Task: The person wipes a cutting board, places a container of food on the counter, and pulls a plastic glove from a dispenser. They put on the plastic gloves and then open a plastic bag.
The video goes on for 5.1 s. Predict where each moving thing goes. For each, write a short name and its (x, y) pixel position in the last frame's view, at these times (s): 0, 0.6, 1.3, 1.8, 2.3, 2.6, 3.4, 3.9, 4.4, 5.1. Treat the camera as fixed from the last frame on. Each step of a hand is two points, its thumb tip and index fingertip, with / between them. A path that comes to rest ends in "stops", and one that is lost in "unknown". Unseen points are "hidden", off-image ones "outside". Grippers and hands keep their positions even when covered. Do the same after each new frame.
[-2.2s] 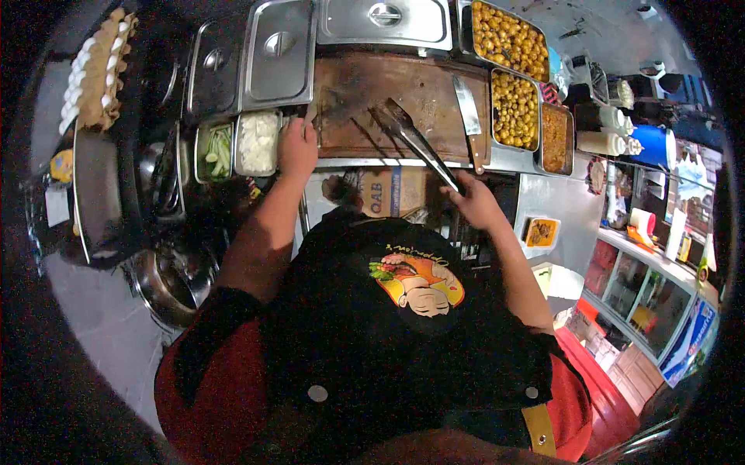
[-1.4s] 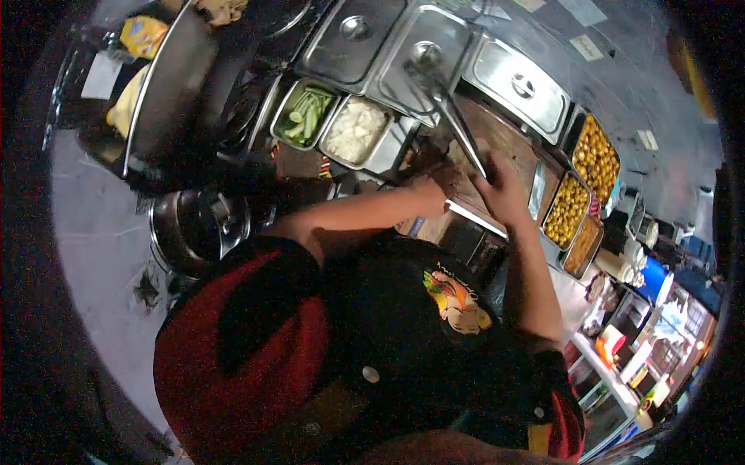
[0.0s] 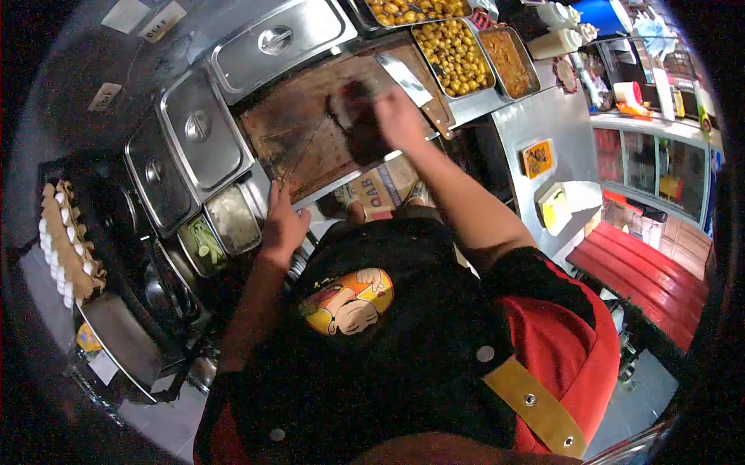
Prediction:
wiping cloth: (354, 107) (389, 83) (314, 164) (286, 217) (324, 127) (286, 209) hidden hidden hidden hidden
plastic container of orange stew: (537, 159) (537, 159) (537, 159) (537, 159) (537, 159) (537, 159) (537, 159) (537, 159) (537, 159) (557, 146)
white takeout box with rice and cucumber: (561, 205) (561, 205) (561, 205) (561, 205) (561, 205) (561, 205) (561, 205) (561, 205) (561, 205) (574, 196)
left hand: (302, 205)/(285, 180) (300, 207)/(286, 180) (262, 207)/(262, 189) (264, 205)/(266, 199) (252, 214)/(250, 204) (238, 217)/(236, 208) (291, 179)/(261, 170) (405, 132)/(395, 132) (533, 170)/(529, 174) (553, 157)/(550, 161)
right hand: (379, 95)/(385, 93) (376, 95)/(376, 76) (336, 136)/(320, 142) (297, 216)/(285, 216) (336, 136)/(335, 136) (283, 183)/(280, 189) (471, 203)/(474, 197) (533, 201)/(528, 204) (556, 221)/(546, 220) (590, 186)/(587, 186)

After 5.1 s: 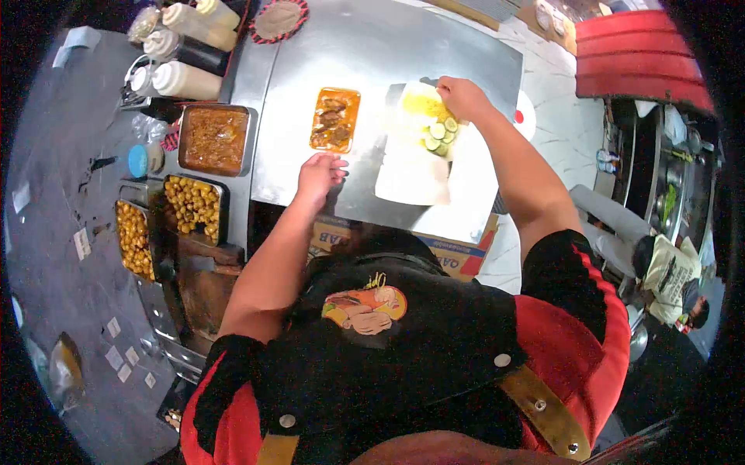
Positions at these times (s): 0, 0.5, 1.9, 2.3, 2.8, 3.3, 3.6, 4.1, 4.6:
plastic container of orange stew: (334, 120) (344, 85) hidden (342, 86) stops
white takeout box with rice and cucumber: (424, 134) (420, 92) stops
white paper order slip: (21, 196) (21, 196) (26, 191) (23, 219) (344, 46) (438, 11) (422, 7) (425, 5) hidden
left hand: (331, 151)/(337, 154) (338, 111)/(347, 116) (277, 353)/(280, 350) (255, 349)/(259, 346) (249, 318)/(255, 312) (286, 309)/(286, 304) (298, 322)/(295, 318) (298, 325)/(305, 328) (305, 325)/(304, 322)
right hand: (440, 87)/(441, 86) (419, 50)/(424, 49) unknown

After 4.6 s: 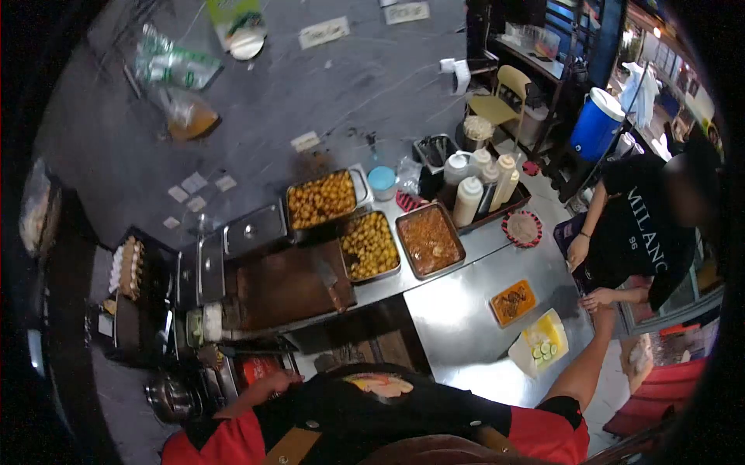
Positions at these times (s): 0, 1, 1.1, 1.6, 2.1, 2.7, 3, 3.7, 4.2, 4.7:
wooden-handled knife: (327, 279) (312, 281) (287, 283) hidden hidden (268, 327) hidden hidden hidden hidden
left hand: (304, 382)/(302, 379) (270, 397)/(271, 398) (275, 408)/(278, 412) (284, 410)/(284, 409) (106, 378)/(105, 372) (87, 322)/(81, 316) (93, 319)/(90, 317) (84, 305)/(81, 301) (132, 327)/(129, 321) (114, 288)/(113, 281)
right hand: (594, 300)/(601, 300) (313, 298)/(322, 290) (288, 307)/(298, 299) (236, 318)/(251, 320) (278, 342)/(282, 337) (279, 334)/(287, 330) (338, 343)/(341, 339) (177, 115)/(186, 105) (160, 57)/(169, 44) (161, 51)/(170, 44)

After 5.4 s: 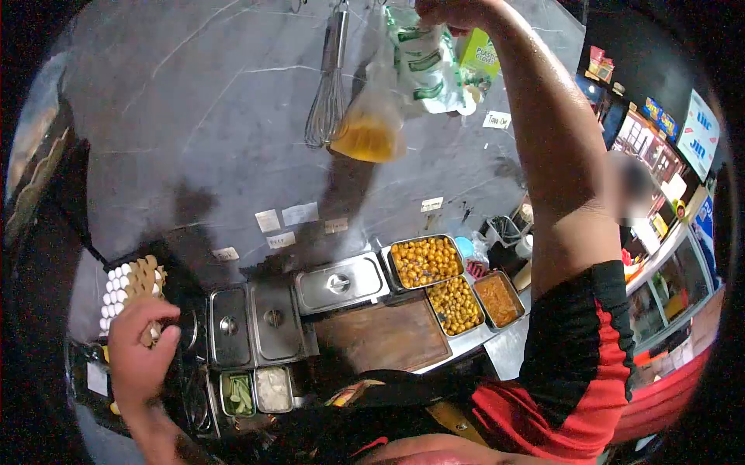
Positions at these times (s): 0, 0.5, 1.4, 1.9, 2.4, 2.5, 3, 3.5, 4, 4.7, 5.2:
clear plastic bag: hidden hidden (463, 69) (545, 276) (561, 304) (556, 314) (577, 293) (591, 268) stops
green box of disposable gloves: (480, 56) (480, 56) (480, 56) (480, 56) (480, 56) (480, 56) (480, 56) (480, 56) (480, 56) (490, 72) (468, 80)
left hand: (170, 327)/(166, 311) (378, 50)/(385, 27) (486, 69)/(481, 35) (480, 274)/(483, 261) (484, 351)/(480, 349) (483, 353)/(478, 350) (448, 322)/(439, 318) (427, 271)/(419, 265) (385, 308)/(384, 301) (493, 72)/(515, 54) (474, 78)/(498, 58)
right hand: (429, 29)/(427, 27) (418, 17)/(417, 16) (512, 32)/(498, 36) (524, 257)/(521, 254) (559, 312)/(558, 316) (567, 308)/(564, 310) (569, 299)/(566, 301) (525, 287)/(523, 289) (500, 132)/(493, 132) (490, 91)/(486, 85) (490, 91)/(477, 77)

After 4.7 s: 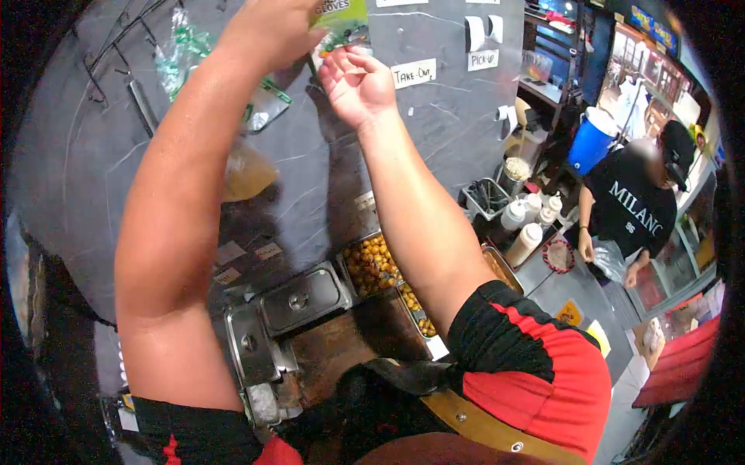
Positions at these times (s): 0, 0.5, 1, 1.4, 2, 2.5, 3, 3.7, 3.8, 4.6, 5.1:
green box of disposable gloves: (341, 23) (324, 46) (304, 41) (289, 38) (283, 27) (327, 50) hidden hidden hidden hidden hidden
clear plastic glove: hidden hidden hidden hidden (466, 211) (461, 210) (472, 179) (395, 315) (390, 319) (370, 341) (361, 353)
left hand: (316, 29)/outside (315, 46)/outside (322, 40)/(312, 18) (314, 35)/(273, 30) (306, 39)/(273, 42) (313, 136)/(291, 123) (334, 288)/(330, 284) (388, 319)/(386, 321) (384, 324)/(382, 325) (366, 344)/(365, 347) (359, 351)/(358, 354)
right hand: (356, 48)/(350, 42) (346, 51)/(322, 40) (432, 132)/(417, 131) (410, 211)/(402, 212) (443, 268)/(439, 268) (462, 216)/(461, 218) (467, 182)/(467, 184) (460, 227)/(459, 224) (459, 227)/(459, 227) (459, 211)/(459, 208) (458, 194)/(462, 192)

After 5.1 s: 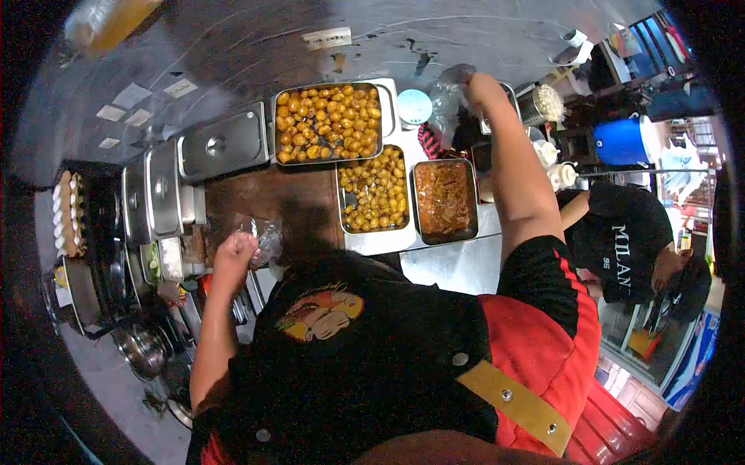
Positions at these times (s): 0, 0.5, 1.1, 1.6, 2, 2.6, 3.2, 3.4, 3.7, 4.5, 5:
clear plastic glove: (258, 238) (209, 164) (173, 177) stops
clear plastic glove: (452, 93) (433, 138) (240, 236) (207, 231) (215, 213) (217, 236) (198, 232) (188, 217) (187, 207) (209, 198) (213, 192)
left hand: (255, 237)/(254, 238) (192, 169)/(196, 164) (204, 234)/(218, 229) (170, 228)/(181, 226) (178, 225)/(186, 223) (196, 246)/(198, 248) (183, 244)/(185, 244) (177, 251)/(178, 249) (183, 258)/(183, 253) (200, 247)/(202, 241) (198, 244)/(203, 239)
right hand: (464, 84)/(470, 84) (442, 118)/(438, 125) (217, 200)/(215, 209) (200, 218)/(204, 216) (222, 220)/(224, 221) (198, 256)/(215, 258) (183, 265)/(175, 255) (198, 254)/(195, 236) (180, 228)/(183, 213) (198, 204)/(205, 193) (203, 194)/(194, 179)

